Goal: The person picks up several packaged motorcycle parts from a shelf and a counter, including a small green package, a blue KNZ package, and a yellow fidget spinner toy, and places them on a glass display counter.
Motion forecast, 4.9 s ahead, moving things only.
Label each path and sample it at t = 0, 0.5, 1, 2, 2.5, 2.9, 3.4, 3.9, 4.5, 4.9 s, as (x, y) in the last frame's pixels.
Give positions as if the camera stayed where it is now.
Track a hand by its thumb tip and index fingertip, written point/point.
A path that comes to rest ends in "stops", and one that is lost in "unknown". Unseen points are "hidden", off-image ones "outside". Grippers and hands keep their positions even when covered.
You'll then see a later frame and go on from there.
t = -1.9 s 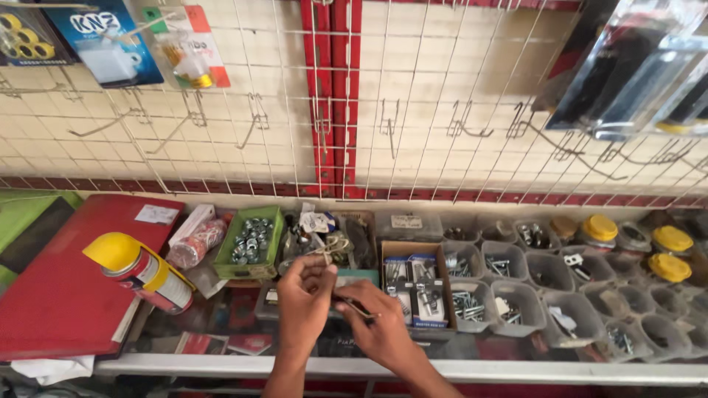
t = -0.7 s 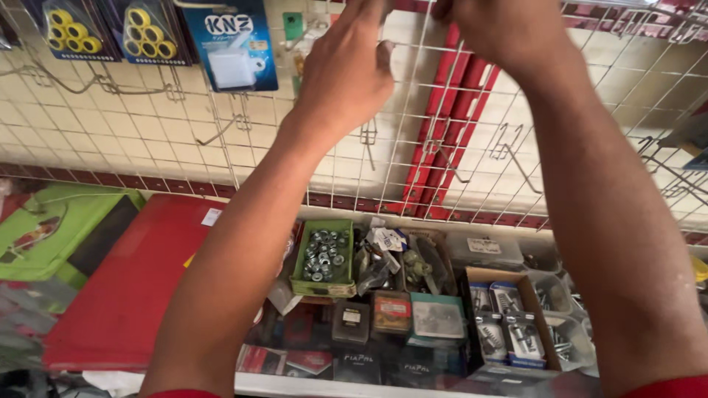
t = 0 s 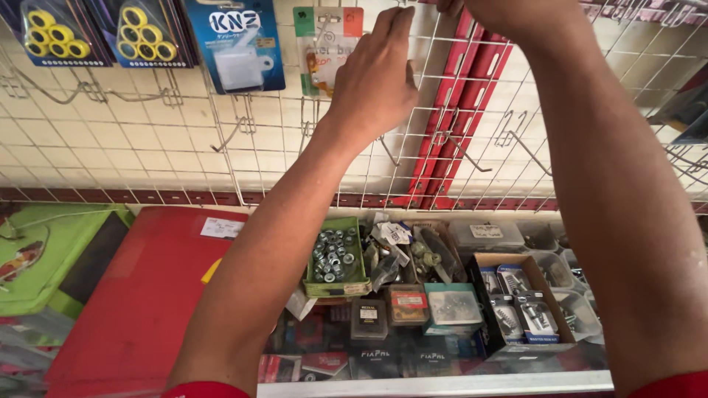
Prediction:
metal wire display hook: hidden (397, 29) (373, 46) (373, 46) hidden hidden hidden hidden hidden hidden
green, white and orange Brembo package: (325, 51) (325, 51) (325, 51) (309, 108) (303, 109) (281, 143) (208, 256) outside hidden hidden
left hand: (402, 72)/(404, 12) (407, 96)/(400, 43) (394, 147)/(390, 98) (281, 83)/(262, 85) (306, 87)/(272, 67) (306, 83)/(299, 77) (258, 262)/(253, 198) outside unknown

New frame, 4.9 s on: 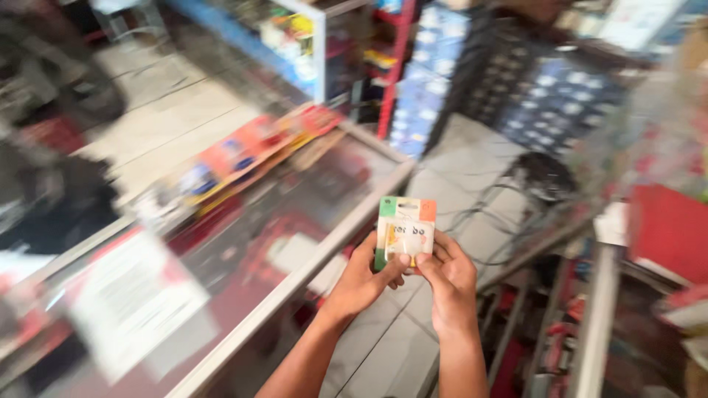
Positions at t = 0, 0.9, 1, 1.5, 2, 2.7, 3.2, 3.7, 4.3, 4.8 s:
green, white and orange Brembo package: (405, 233) outside outside outside outside hidden hidden hidden hidden hidden
left hand: (407, 257)/(404, 242) outside outside outside outside unknown
right hand: (422, 255)/(423, 230) outside/(60, 379) outside outside outside unknown

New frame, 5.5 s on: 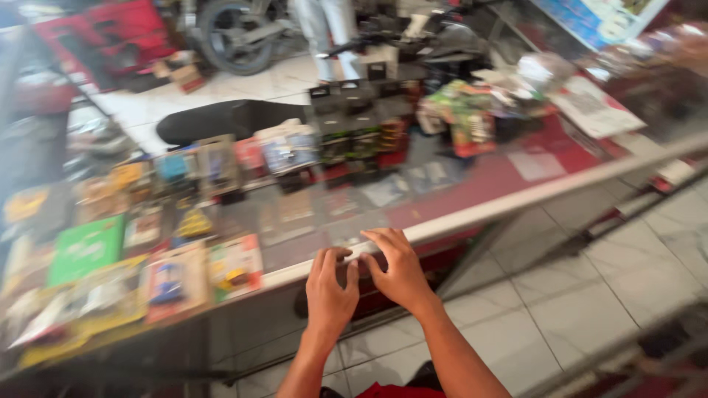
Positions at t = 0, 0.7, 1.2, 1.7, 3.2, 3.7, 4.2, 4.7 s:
left hand: (354, 264)/(348, 256) (642, 272)/(652, 248) outside outside outside outside outside unknown
right hand: (364, 256)/(364, 233) (648, 278)/(654, 260) outside outside outside outside outside unknown

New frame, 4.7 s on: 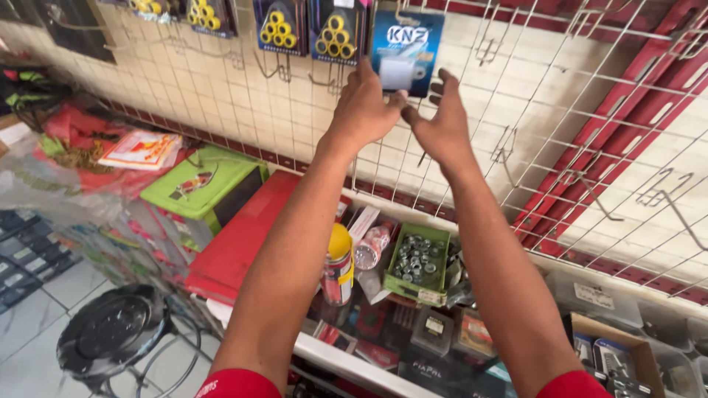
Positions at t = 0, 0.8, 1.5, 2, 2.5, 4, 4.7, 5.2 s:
blue KNZ package: (404, 54) (412, 61) (418, 66) (428, 62) (326, 173) outside hidden hidden
left hand: (405, 96)/(365, 59) (401, 77)/(367, 37) (378, 58)/(413, 5) (385, 56)/(412, 2) (326, 211)/(316, 188) outside unknown
right hand: (405, 109)/(441, 70) (421, 79)/(415, 78) (429, 92)/(425, 84) (439, 96)/(435, 85) (358, 198)/(356, 179) outside unknown

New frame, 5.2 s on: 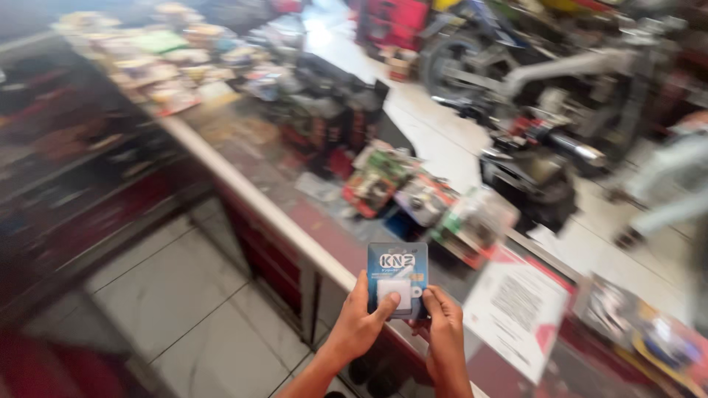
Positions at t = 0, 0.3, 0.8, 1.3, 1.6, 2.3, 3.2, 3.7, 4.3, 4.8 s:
blue KNZ package: (397, 281) (336, 261) (234, 210) (164, 176) (169, 142) (181, 96) (170, 86) (168, 81) (160, 83) hidden
left hand: (396, 294)/(387, 277) (331, 271)/(316, 250) (246, 239)/(212, 204) (172, 195)/(146, 171) (175, 162)/(153, 147) (190, 116)/(171, 99) (167, 110)/(165, 88) (155, 111)/(157, 85) (168, 132)/(174, 112) (222, 273)/(242, 259)
right hand: (427, 291)/(414, 289) (362, 271)/(352, 268) (263, 230)/(258, 226) (194, 200)/(193, 194) (195, 166)/(200, 157) (194, 123)/(218, 106) (180, 120)/(206, 101) (174, 111)/(196, 94) (183, 133)/(200, 122) (231, 292)/(255, 291)

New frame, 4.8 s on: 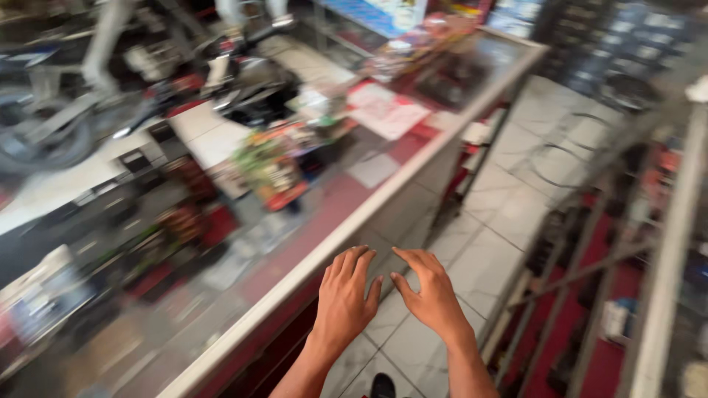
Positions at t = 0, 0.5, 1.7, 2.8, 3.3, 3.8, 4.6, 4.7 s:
left hand: (379, 280)/(372, 252) (531, 252)/(533, 227) (629, 163)/(637, 146) outside outside outside outside outside
right hand: (393, 275)/(394, 249) (540, 258)/(547, 240) (635, 170)/(649, 163) outside outside outside outside outside

